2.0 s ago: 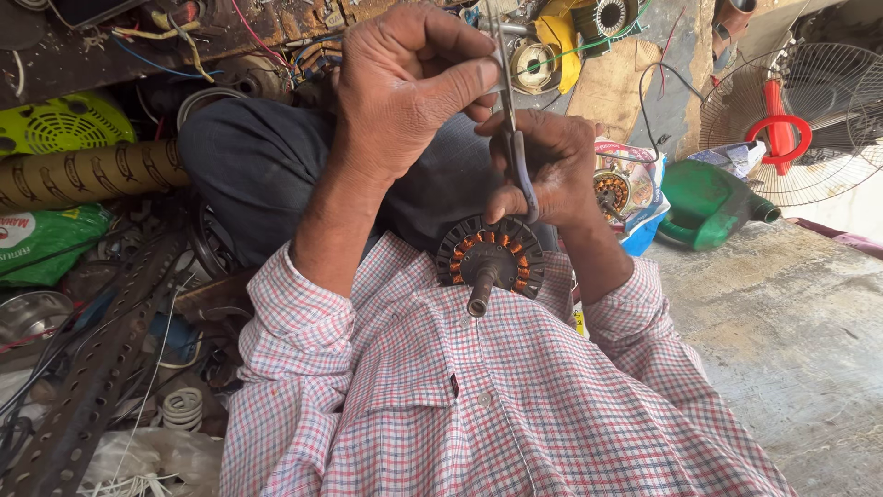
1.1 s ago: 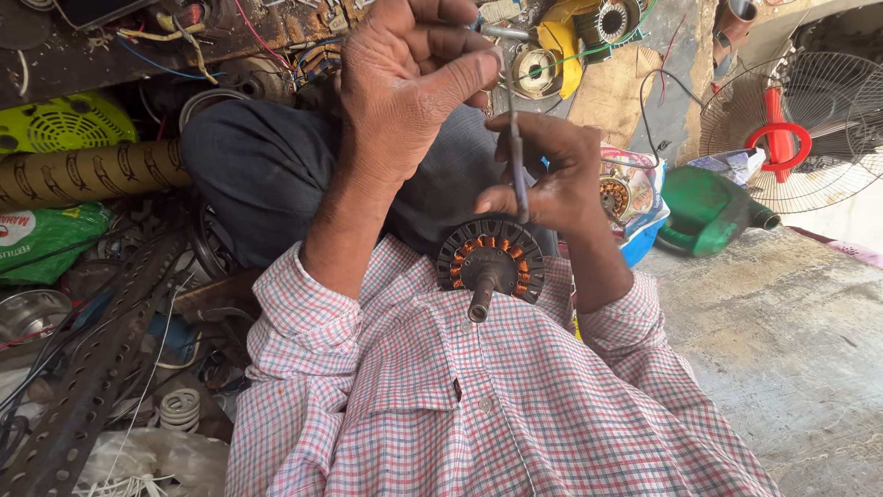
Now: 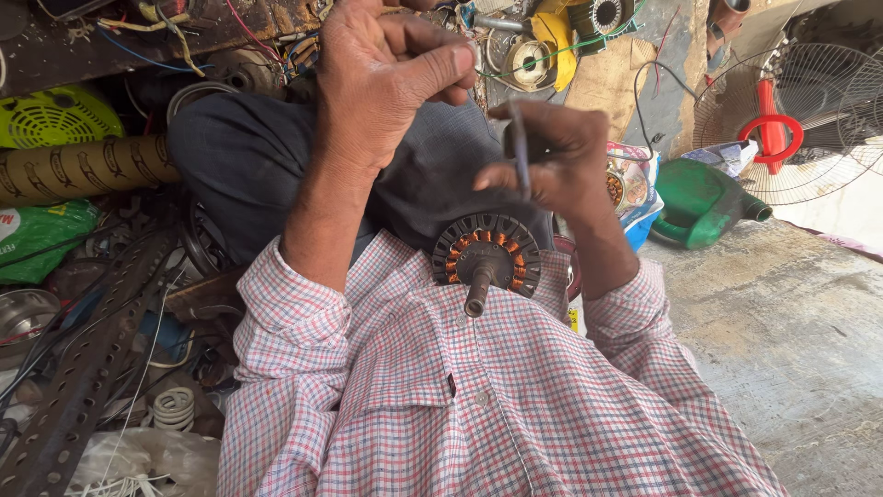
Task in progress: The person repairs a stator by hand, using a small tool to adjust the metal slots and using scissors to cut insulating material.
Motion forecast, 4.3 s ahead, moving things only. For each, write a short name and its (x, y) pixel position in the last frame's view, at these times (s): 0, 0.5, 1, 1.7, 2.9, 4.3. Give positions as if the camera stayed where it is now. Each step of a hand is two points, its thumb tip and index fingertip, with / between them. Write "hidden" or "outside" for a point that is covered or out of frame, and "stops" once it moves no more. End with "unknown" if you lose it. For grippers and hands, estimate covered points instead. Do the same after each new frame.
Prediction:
copper-wound stator with shaft: (486, 260) (486, 260) (486, 260) (486, 260) (498, 225) (500, 221)
small white insulation piece: (473, 55) (456, 119) (454, 127) (500, 161) hidden (501, 223)
left hand: (462, 47)/outside (450, 126)/(447, 112) (441, 124)/(448, 108) (489, 154)/(478, 126) (526, 292)/(537, 285) (501, 233)/(500, 224)

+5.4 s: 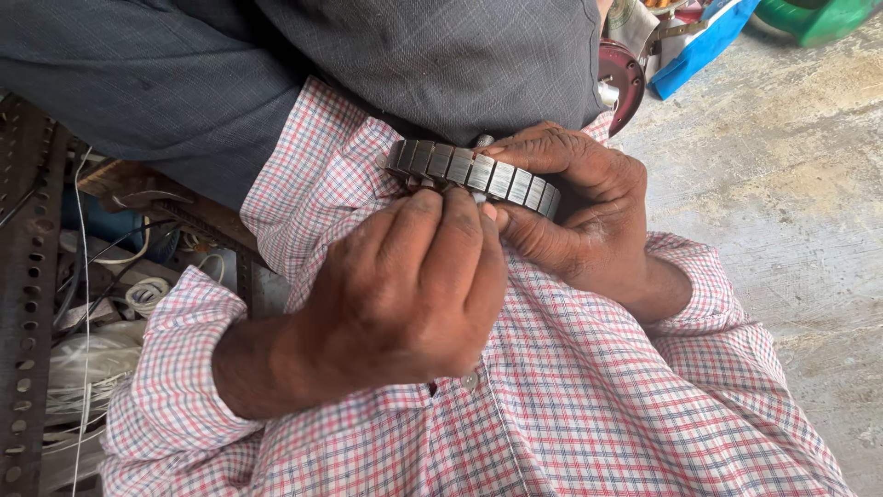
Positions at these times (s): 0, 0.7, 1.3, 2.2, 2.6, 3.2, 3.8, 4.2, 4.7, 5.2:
copper-wound stator with shaft: (476, 175) (489, 188) (481, 180) (480, 175) (496, 214) (483, 148) (481, 124) (474, 84) (471, 173) (483, 167)
small white insulation piece: (479, 199) (485, 217) (481, 205) (482, 194) hidden hidden hidden hidden hidden hidden
left hand: (494, 222)/(471, 222) (449, 230)/(457, 212) (483, 226)/(461, 156) (478, 192)/(464, 153) (475, 279)/(461, 224) (446, 203)/(430, 154) (441, 153)/(400, 108) (430, 144)/(449, 131) (430, 216)/(436, 148) (465, 196)/(433, 153)
right hand: (490, 221)/(498, 168) (508, 230)/(506, 178) (488, 225)/(502, 151) (487, 207)/(496, 155) (503, 276)/(515, 209) (477, 214)/(524, 134) (494, 174)/(583, 41) (462, 150)/(494, 46) (466, 205)/(476, 105) (477, 214)/(483, 135)

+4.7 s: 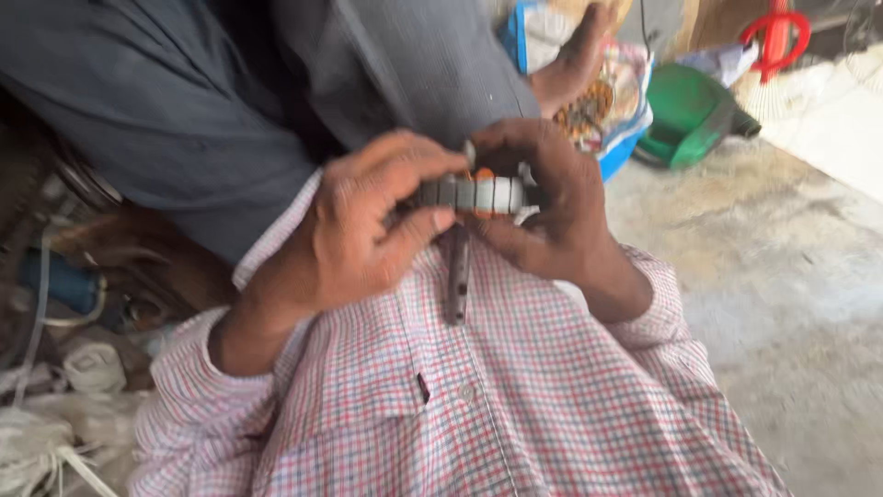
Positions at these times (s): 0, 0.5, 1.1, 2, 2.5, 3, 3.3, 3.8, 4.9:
copper-wound stator with shaft: (469, 195) (483, 198) (485, 168) (475, 175) (465, 189) stops
left hand: (452, 209)/(462, 157) (469, 206)/(452, 168) (474, 204)/(468, 159) (461, 202)/(445, 153) unknown
right hand: (471, 213)/(484, 136) (477, 222)/(482, 163) (493, 205)/(498, 159) (489, 188)/(483, 152) outside outside outside (461, 150)/outside (496, 163)/outside

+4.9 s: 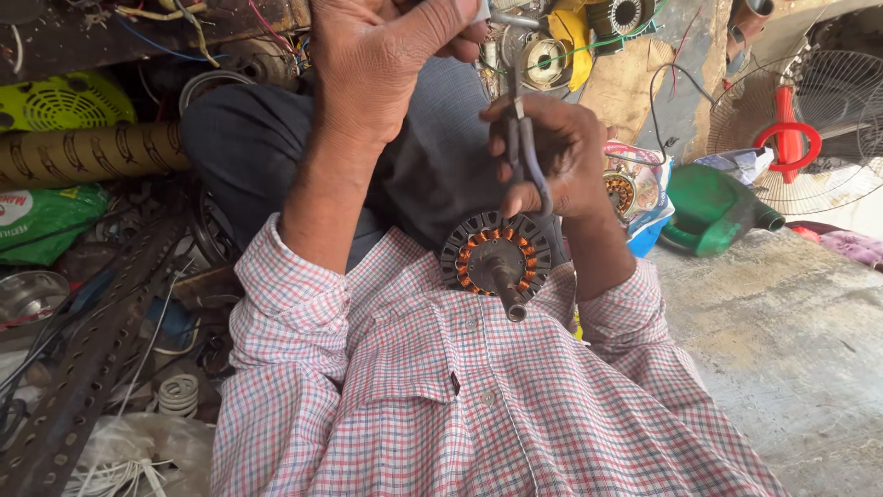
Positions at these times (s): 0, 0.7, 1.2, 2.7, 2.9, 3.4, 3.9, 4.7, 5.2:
metal scissors: (517, 104) (520, 110) (516, 107) (526, 106) (561, 81) (659, 95) (601, 92) (590, 109) (574, 108)
small white insulation piece: (481, 10) hidden hidden (518, 70) (499, 58) (531, 37) (569, 31) hidden hidden
left hand: outside outside/(469, 6) (487, 14)/(488, 20) (510, 59)/(510, 52) (499, 61)/(500, 44) (534, 33)/(547, 18) (560, 21)/(555, 27) (561, 41)/(553, 47) (551, 67)/(561, 58)
right hand: (508, 217)/(490, 114) (520, 212)/(503, 120) (514, 209)/(492, 124) (494, 189)/(509, 104) (511, 161)/(535, 86) (637, 133)/(633, 90) (573, 181)/(561, 116) (573, 190)/(564, 122) (563, 193)/(553, 127)

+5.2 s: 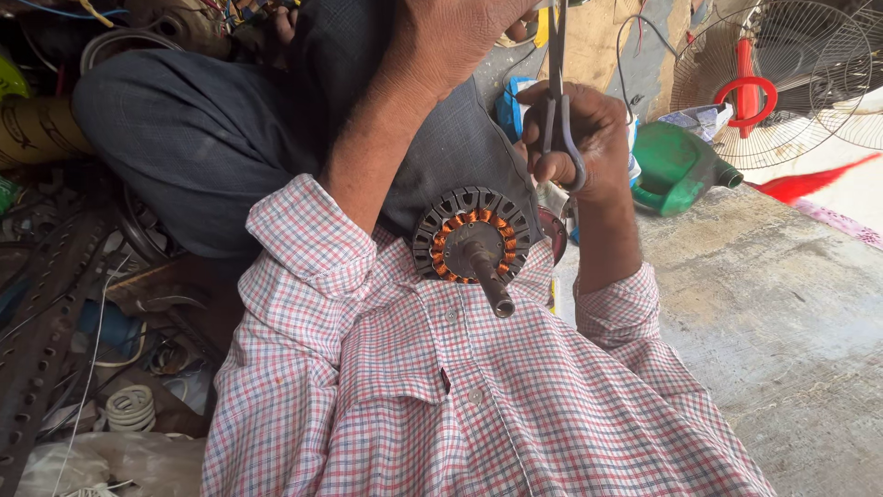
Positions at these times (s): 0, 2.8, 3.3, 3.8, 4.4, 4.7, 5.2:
metal scissors: (556, 80) (556, 38) hidden hidden hidden hidden hidden
small white insulation piece: hidden hidden (509, 58) (415, 60) (471, 154) (480, 174) (482, 133)
left hand: (520, 24)/(530, 12) outside (505, 72)/(505, 40) (404, 59)/(405, 31) (458, 152)/(434, 97) (471, 167)/(456, 136) (476, 134)/(443, 104)
right hand: (541, 176)/(525, 97) (493, 94)/(533, 23) unknown

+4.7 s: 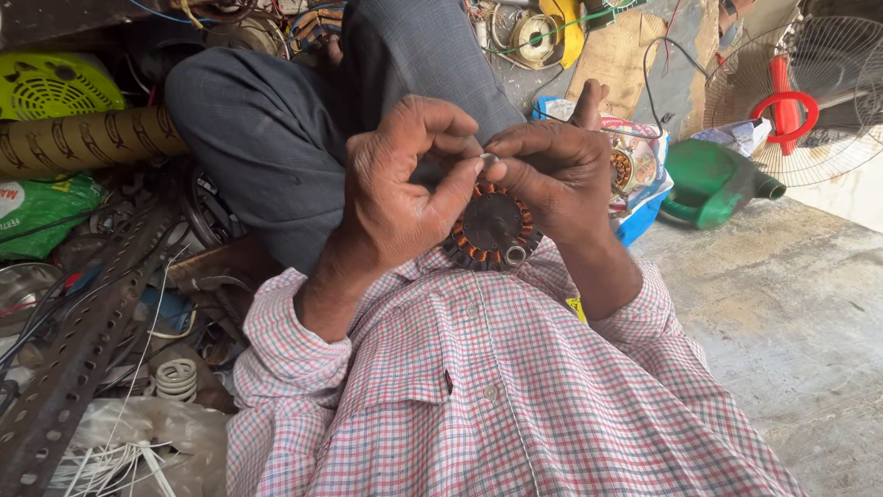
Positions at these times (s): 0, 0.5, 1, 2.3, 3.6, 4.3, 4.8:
copper-wound stator with shaft: (491, 224) (491, 224) (491, 224) (494, 179) (492, 181) (490, 187) (485, 185)
small white insulation piece: (487, 160) (490, 123) (464, 101) (490, 199) (495, 199) (497, 214) (496, 207)
left hand: (477, 151)/(462, 119) (485, 122)/(453, 93) (479, 107)/(468, 94) (490, 211)/(488, 201) (501, 205)/(490, 207) (494, 223)/(482, 174) (492, 210)/(481, 180)
right hand: (489, 165)/(500, 154) (497, 130)/(503, 118) (510, 132)/(497, 112) (503, 220)/(504, 190) (497, 222)/(502, 194) (503, 226)/(509, 194) (505, 215)/(507, 192)

